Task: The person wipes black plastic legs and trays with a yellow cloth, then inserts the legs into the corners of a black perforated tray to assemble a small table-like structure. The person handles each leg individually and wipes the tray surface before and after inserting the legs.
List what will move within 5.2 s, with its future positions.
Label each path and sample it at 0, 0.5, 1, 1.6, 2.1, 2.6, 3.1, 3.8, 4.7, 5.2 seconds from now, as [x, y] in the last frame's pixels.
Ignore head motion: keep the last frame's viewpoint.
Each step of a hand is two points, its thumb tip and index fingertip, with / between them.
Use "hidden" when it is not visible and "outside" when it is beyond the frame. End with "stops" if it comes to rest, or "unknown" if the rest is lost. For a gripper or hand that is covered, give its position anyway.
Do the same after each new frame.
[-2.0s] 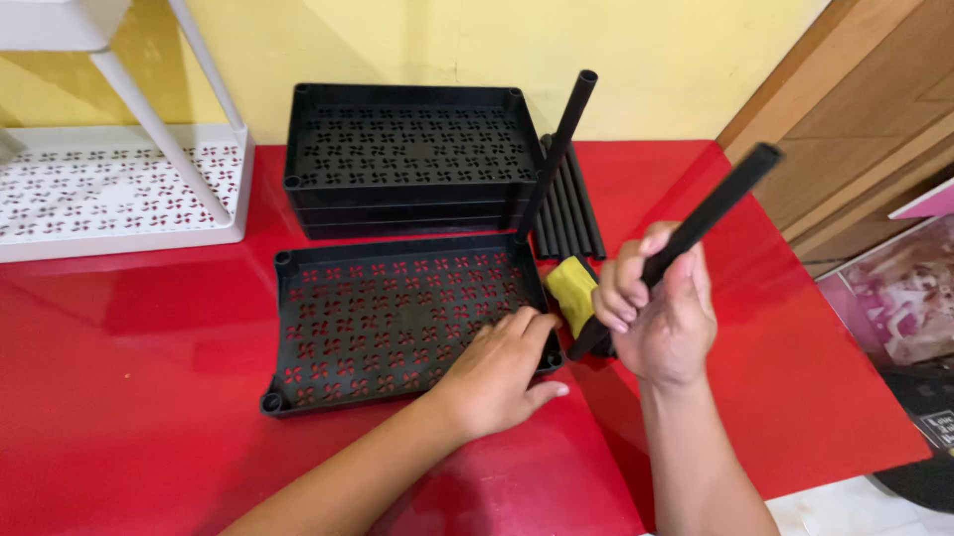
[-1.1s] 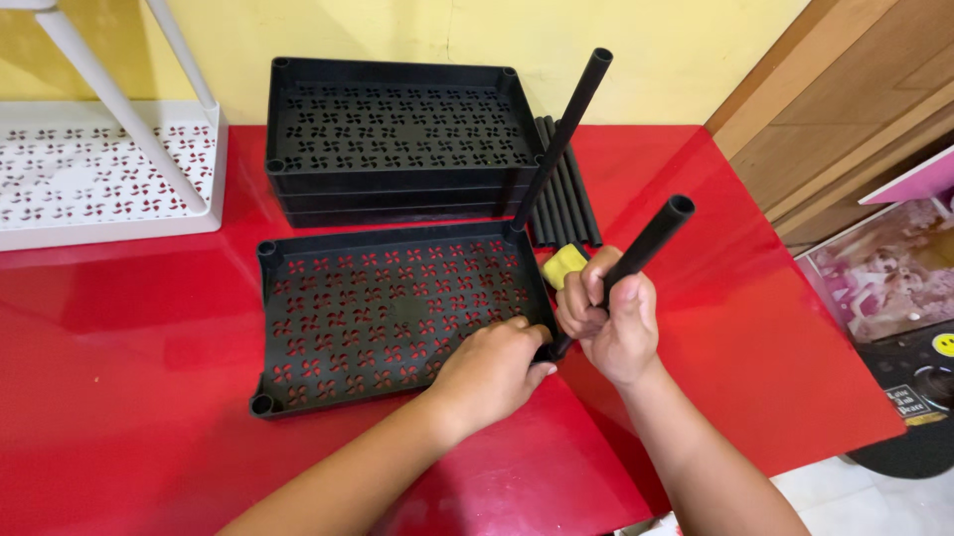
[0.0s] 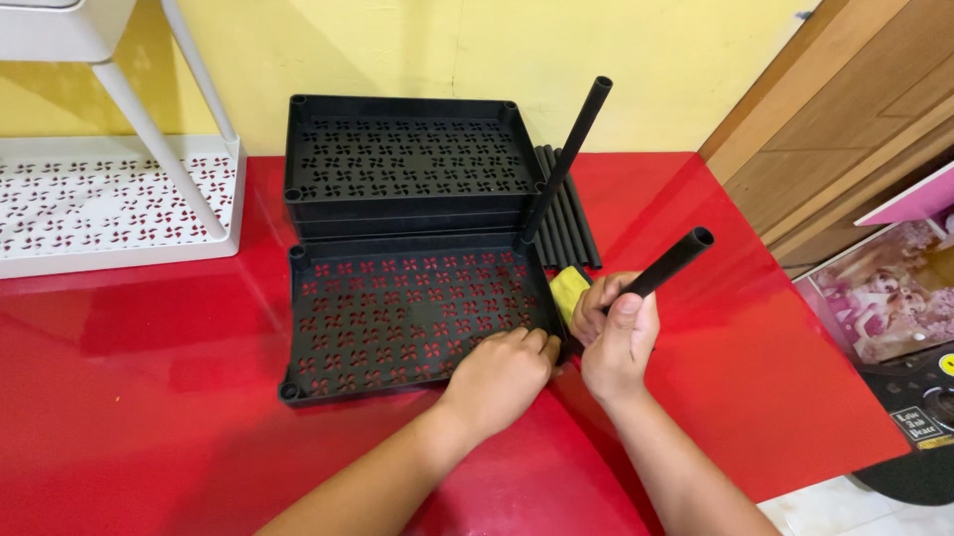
black plastic tube leg: hidden hidden hidden hidden [620, 238] [629, 226] [769, 134] [433, 254] [386, 322] [389, 319]
yellow cloth with dark trim: [571, 293] [571, 293] [586, 305] [591, 311] [596, 314] [605, 303] [655, 312] [494, 423] [612, 306] [616, 309]
left hand: [553, 376]/[543, 359] [531, 366]/[550, 335] [540, 368]/[516, 314] [542, 369]/[518, 322] [544, 368]/[521, 321] [548, 362]/[517, 326] [556, 366]/[544, 358] [424, 252]/[428, 211] [382, 285]/[397, 271] [388, 289]/[400, 271]
right hand: [632, 301]/[607, 298] [683, 297]/[623, 284] [589, 330]/[581, 293] [589, 283]/[588, 267] [583, 295]/[600, 280] [620, 273]/[621, 261] [698, 295]/[712, 285] [507, 383]/[502, 371] [610, 278]/[608, 259] [622, 273]/[620, 257]

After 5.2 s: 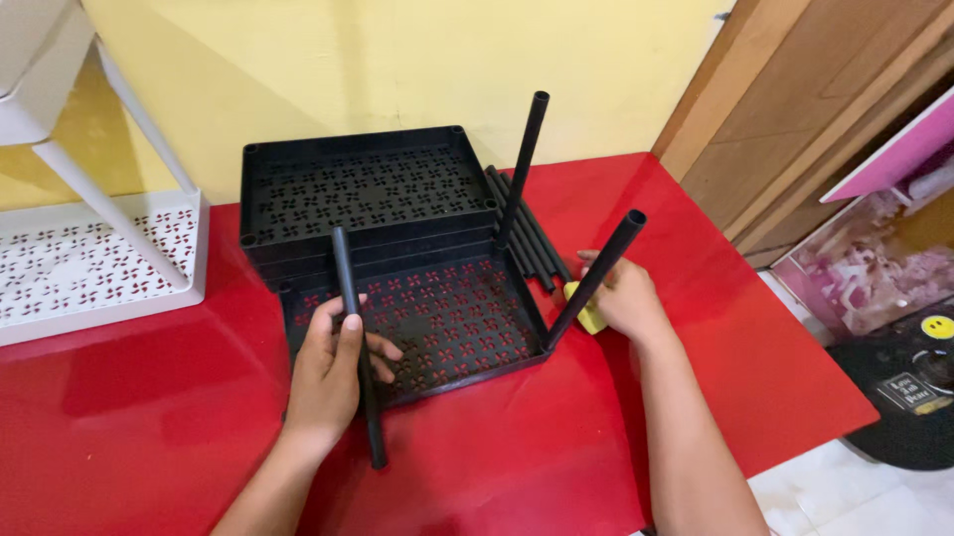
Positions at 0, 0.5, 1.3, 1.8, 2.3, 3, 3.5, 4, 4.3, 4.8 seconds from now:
black plastic tube leg: [359, 347] [408, 336] [384, 404] [375, 415] [423, 444] [426, 398] [450, 367] [463, 377] [455, 357] [425, 381]
yellow cloth with dark trim: [586, 307] [642, 323] [451, 375] [467, 391] [484, 429] [499, 370] [483, 358] [477, 389] [450, 383] [514, 342]
left hand: [353, 318]/[366, 299] [411, 358]/[403, 316] [383, 417]/[402, 418] [409, 420]/[394, 382] [419, 446]/[437, 477] [392, 422]/[407, 447] [412, 415]/[408, 393] [422, 428]/[439, 447] [406, 411]/[399, 393] [358, 423]/[371, 450]
right hand: [588, 271]/[584, 256] [634, 330]/[668, 262] [485, 391]/[457, 305] [475, 349]/[465, 323] [503, 418]/[483, 388] [518, 340]/[504, 330] [503, 314]/[491, 309] [482, 358]/[469, 348] [451, 371]/[440, 331] [511, 327]/[518, 290]

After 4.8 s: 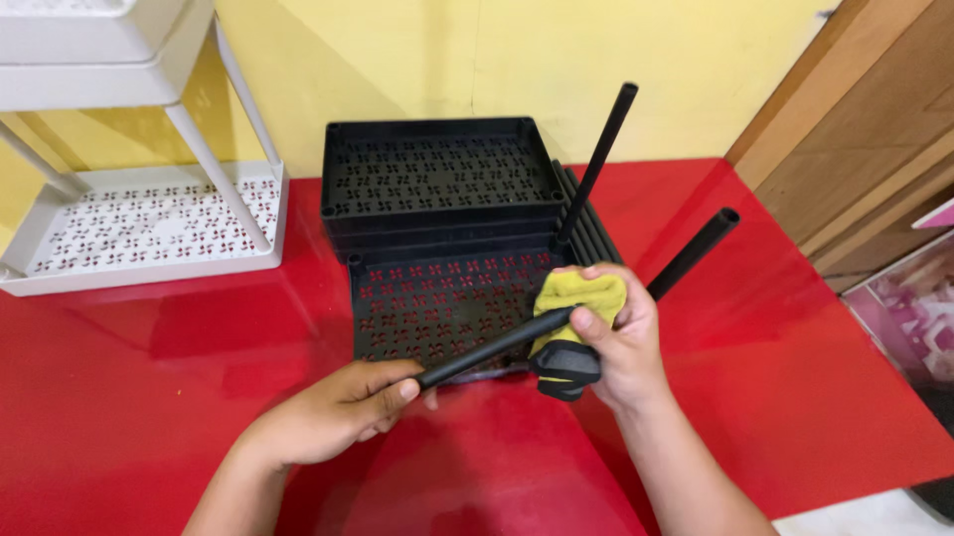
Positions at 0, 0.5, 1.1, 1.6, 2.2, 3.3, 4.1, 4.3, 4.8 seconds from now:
black plastic tube leg: [480, 354] [489, 339] [482, 334] [459, 292] [522, 369] [491, 311] [510, 323] [510, 339] [512, 329]
yellow cloth with dark trim: [574, 326] [549, 294] [516, 299] [515, 327] [533, 386] [529, 320] [528, 335] [528, 353] [528, 341]
left hand: [415, 385]/[423, 413] [452, 378]/[452, 386] [454, 372]/[454, 381] [435, 349]/[449, 339] [467, 396]/[456, 425] [427, 354]/[430, 350] [441, 367]/[434, 339] [436, 367]/[446, 390] [457, 375]/[447, 341]
right hand: [573, 310]/[582, 274] [549, 302]/[539, 276] [528, 318]/[502, 289] [539, 309]/[535, 271] [564, 331]/[546, 346] [566, 331]/[530, 251] [559, 317]/[545, 274] [558, 341]/[544, 303] [559, 321]/[549, 286]

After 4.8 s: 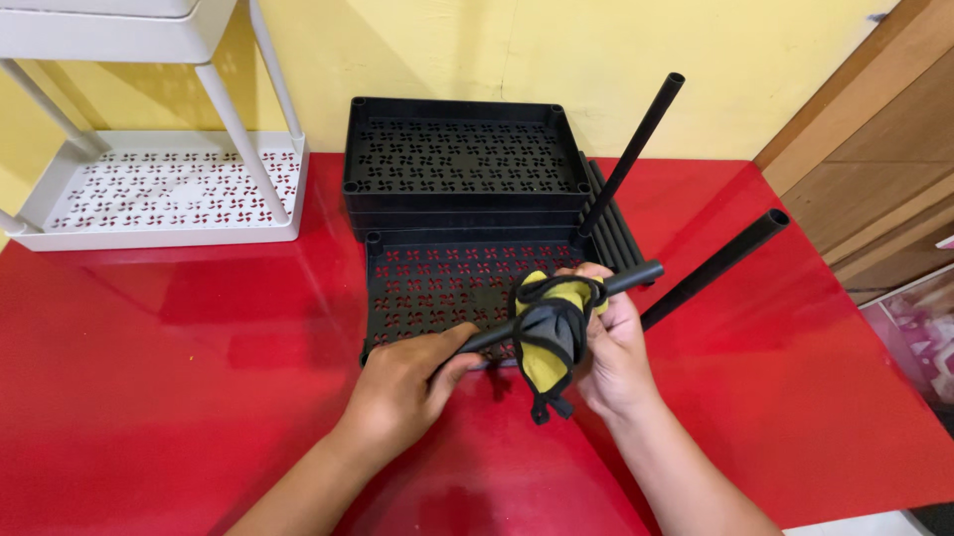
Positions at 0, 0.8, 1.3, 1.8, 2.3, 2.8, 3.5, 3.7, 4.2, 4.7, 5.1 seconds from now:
black plastic tube leg: [537, 319] [547, 332] [529, 314] [547, 332] [569, 352] [540, 299] [544, 298] [568, 291] [549, 307] [551, 298] [555, 320]
yellow cloth with dark trim: [552, 332] [531, 364] [506, 341] [540, 347] [578, 370] [529, 336] [529, 337] [551, 329] [535, 332] [519, 337] [565, 348]
left hand: [478, 361]/[469, 326] [464, 359]/[481, 402] [481, 362]/[475, 342] [491, 371]/[479, 364] [506, 407]/[498, 398] [470, 355]/[471, 345] [479, 370]/[484, 335] [486, 375]/[482, 351] [486, 396]/[492, 360] [487, 389]/[500, 359] [471, 383]/[445, 418]
right hand: [587, 314]/[577, 278] [561, 348]/[547, 310] [535, 324]/[520, 295] [553, 310]/[543, 291] [614, 297]/[604, 332] [559, 316]/[531, 267] [562, 301]/[545, 270] [598, 286]/[573, 256] [585, 291]/[544, 278] [571, 298]/[526, 286] [611, 289]/[573, 275]

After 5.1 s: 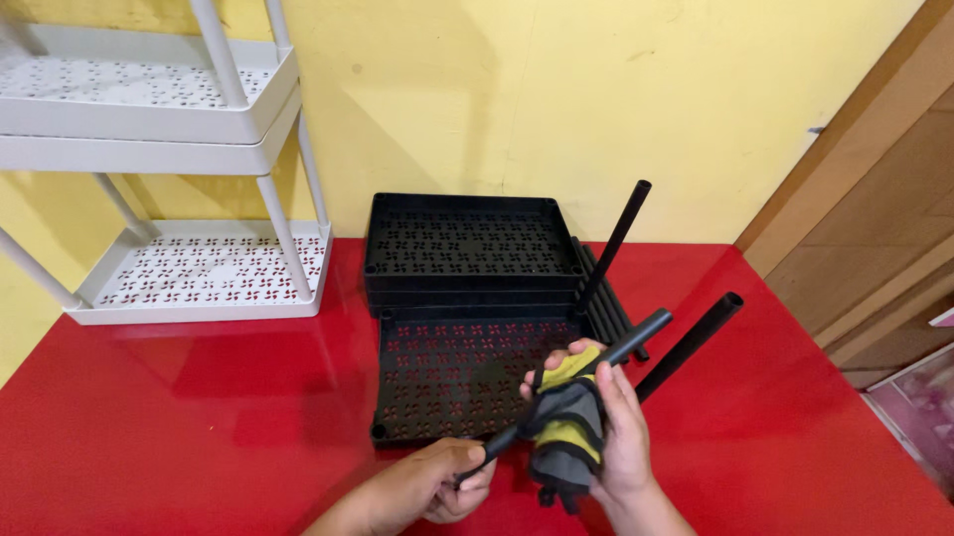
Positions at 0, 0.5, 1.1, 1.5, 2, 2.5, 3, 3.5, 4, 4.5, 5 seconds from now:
black plastic tube leg: [559, 393] [572, 378] [579, 379] [585, 387] [561, 392] [567, 389] [527, 411] [502, 415] [503, 419] [502, 418] [433, 382]
yellow cloth with dark trim: [568, 418] [549, 422] [574, 416] [512, 431] [515, 435] [411, 360] [401, 360] [443, 377] [465, 387] [397, 367] [334, 357]
left hand: [483, 454]/[458, 489] [503, 449]/[491, 456] [495, 440]/[476, 476] [487, 428]/[465, 430] [481, 434]/[462, 369] [392, 353]/[397, 335] [400, 367]/[381, 329] [459, 414]/[470, 377] [473, 433]/[493, 395] [382, 343]/[380, 315] [328, 324]/[326, 312]
right hand: [606, 363]/[572, 351] [584, 370]/[551, 359] [606, 363]/[579, 348] [531, 412]/[516, 382] [542, 404]/[547, 384] [558, 396]/[540, 377] [532, 420]/[509, 383] [508, 433]/[505, 404] [503, 439]/[515, 419] [504, 450]/[513, 423] [510, 450]/[489, 400]

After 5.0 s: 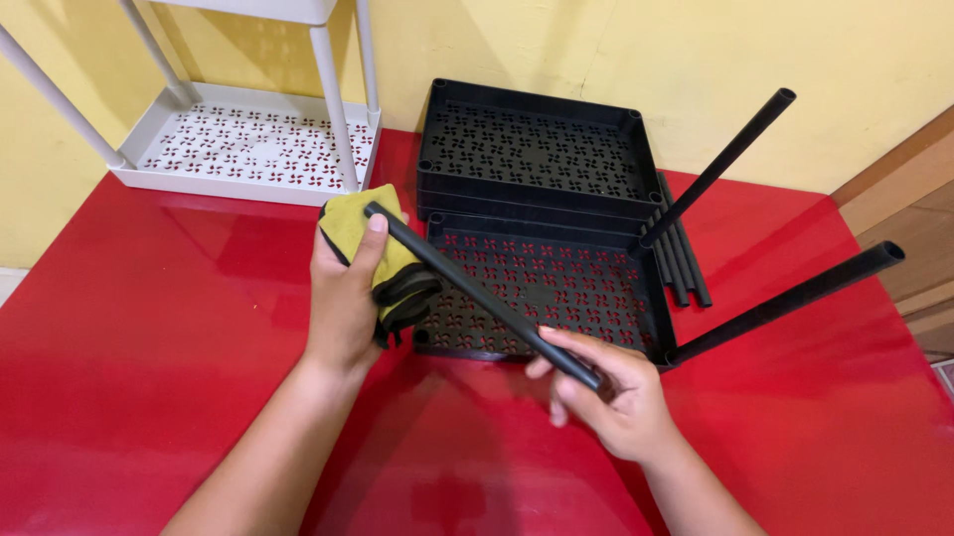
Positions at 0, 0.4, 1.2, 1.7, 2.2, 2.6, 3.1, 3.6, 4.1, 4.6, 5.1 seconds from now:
black plastic tube leg: [484, 299] [488, 274] [473, 276] [477, 268] [479, 278] [472, 280] [501, 253] [502, 260] [465, 278] [457, 287] [537, 266]
yellow cloth with dark trim: [379, 256] [463, 300] [406, 264] [430, 277] [437, 248] [431, 243] [478, 282] [510, 342] [491, 320] [505, 330] [460, 291]
left hand: [376, 218]/[373, 204] [460, 264]/[480, 255] [387, 232]/[414, 221] [416, 243]/[431, 241] [454, 271]/[473, 241] [431, 270]/[453, 232] [472, 294]/[495, 259] [507, 313]/[516, 290] [467, 279]/[498, 257] [510, 319]/[513, 295] [468, 275]/[463, 247]
right hand: [561, 382]/[545, 327] [556, 344]/[545, 301] [547, 351]/[534, 300] [546, 345]/[540, 296] [540, 360]/[532, 310] [543, 364]/[534, 310] [573, 344]/[541, 310] [560, 339]/[544, 307] [559, 340]/[536, 336] [546, 351]/[553, 338] [612, 316]/[636, 302]

